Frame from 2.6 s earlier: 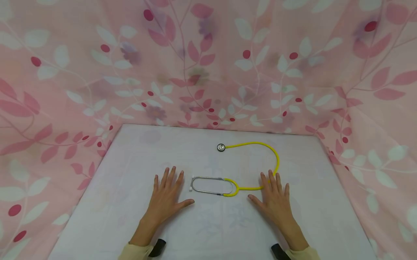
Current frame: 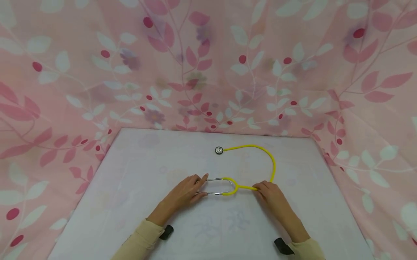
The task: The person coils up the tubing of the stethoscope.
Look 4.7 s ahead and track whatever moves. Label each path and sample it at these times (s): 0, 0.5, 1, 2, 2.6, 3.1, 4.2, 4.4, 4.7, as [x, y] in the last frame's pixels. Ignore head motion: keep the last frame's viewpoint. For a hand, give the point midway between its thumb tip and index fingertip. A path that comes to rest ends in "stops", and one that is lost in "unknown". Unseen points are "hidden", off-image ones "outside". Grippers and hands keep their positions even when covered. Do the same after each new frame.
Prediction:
yellow stethoscope: [237, 186] [238, 188] [242, 183] [234, 179] [224, 175] [220, 177] [225, 179] [225, 179] [222, 174]
left hand: [206, 187] [207, 189] [214, 189] [212, 185] [205, 179] [203, 179] [213, 186] [213, 183] [210, 177]
right hand: [253, 192] [261, 178] [230, 167] [211, 182] [219, 198] [229, 196] [218, 165] [217, 168] [214, 174]

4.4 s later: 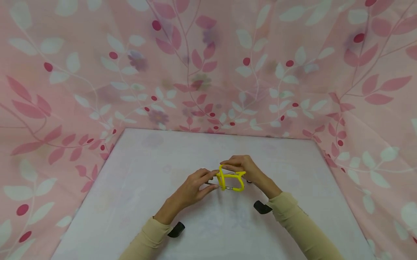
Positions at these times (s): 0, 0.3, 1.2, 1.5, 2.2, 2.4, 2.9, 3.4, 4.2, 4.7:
yellow stethoscope: [229, 178] [226, 174] [214, 170] [211, 169] [217, 177] [214, 173] [224, 180] [226, 179] [213, 165] [211, 166]
left hand: [217, 182] [214, 176] [204, 173] [199, 172] [208, 179] [208, 176] [215, 183] [217, 181] [204, 167] [202, 168]
right hand: [221, 167] [217, 174] [222, 192] [231, 196] [221, 179] [213, 184] [220, 166] [223, 168] [215, 183] [221, 192]

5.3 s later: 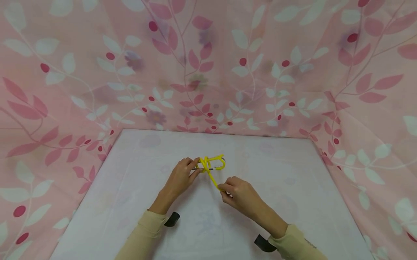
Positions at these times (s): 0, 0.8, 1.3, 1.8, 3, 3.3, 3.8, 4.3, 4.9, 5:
yellow stethoscope: [209, 164] [207, 165] [219, 177] [222, 176] [220, 175] [215, 172] [216, 172] stops
left hand: [199, 166] [197, 167] [210, 178] [212, 177] [209, 175] [207, 173] [209, 173] stops
right hand: [219, 192] [218, 190] [226, 164] [230, 167] [228, 167] [222, 173] [219, 179] [220, 180] [224, 179] [224, 179]

